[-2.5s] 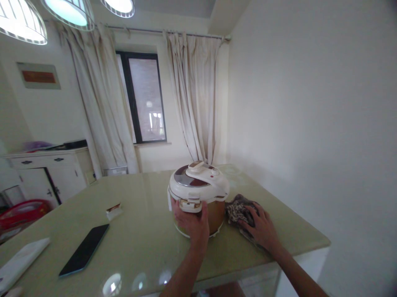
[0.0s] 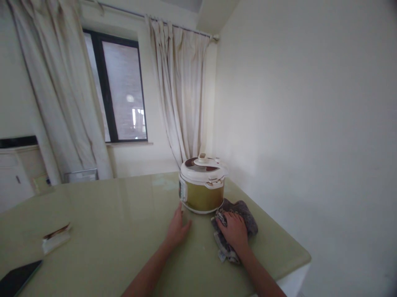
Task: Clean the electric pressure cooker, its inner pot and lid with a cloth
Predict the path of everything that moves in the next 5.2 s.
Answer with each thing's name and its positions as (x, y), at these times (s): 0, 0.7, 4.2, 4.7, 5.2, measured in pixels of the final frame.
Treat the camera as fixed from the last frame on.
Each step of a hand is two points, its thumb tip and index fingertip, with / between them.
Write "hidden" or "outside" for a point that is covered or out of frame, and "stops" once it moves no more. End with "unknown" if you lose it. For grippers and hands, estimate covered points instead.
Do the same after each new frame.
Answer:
gold and white electric pressure cooker: (202, 185) (202, 185) (141, 216) (142, 217) (177, 222)
left hand: (192, 218)/(182, 200) (182, 232)/(184, 229) (106, 221)/(115, 214) (106, 228)/(113, 218) (145, 230)/(146, 219)
right hand: (219, 218)/(222, 215) (220, 217)/(224, 216) (174, 226)/(171, 216) (178, 220)/(181, 208) (208, 215)/(203, 203)

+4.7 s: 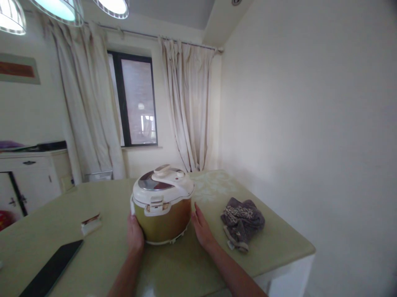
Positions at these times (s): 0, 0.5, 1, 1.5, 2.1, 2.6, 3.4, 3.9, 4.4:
gold and white electric pressure cooker: (163, 205) (192, 209) stops
gray patterned cloth: (243, 221) (243, 221) (243, 219) (244, 196) (200, 185) (182, 197) (213, 213) (213, 197) (223, 197)
left hand: (132, 216)/(135, 209) (164, 218)/(164, 211) (161, 215)/(162, 211) (153, 198)/(155, 192) (187, 166)/(188, 162) (183, 161)/(192, 169) (191, 175)/(191, 168) (186, 171)/(191, 168) (185, 170)/(190, 169)
right hand: (192, 211)/(193, 203) (218, 207)/(212, 199) (237, 222)/(242, 212) (250, 196)/(254, 185) (196, 192)/(195, 180) (168, 205)/(166, 195) (213, 231)/(209, 214) (203, 200)/(196, 185) (213, 171)/(210, 176)

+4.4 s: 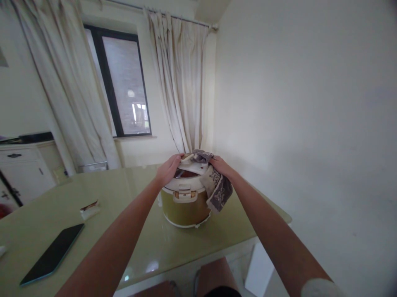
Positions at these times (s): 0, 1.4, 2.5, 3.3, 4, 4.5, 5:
gray patterned cloth: (215, 180) (204, 178) (210, 202) (214, 202) (210, 215) (196, 218) hidden
right hand: (205, 157)/(203, 162) (192, 163)/(197, 162) (212, 181)/(215, 172) (213, 166)/(210, 168) (215, 184)/(210, 183) (185, 222)/(189, 208) unknown

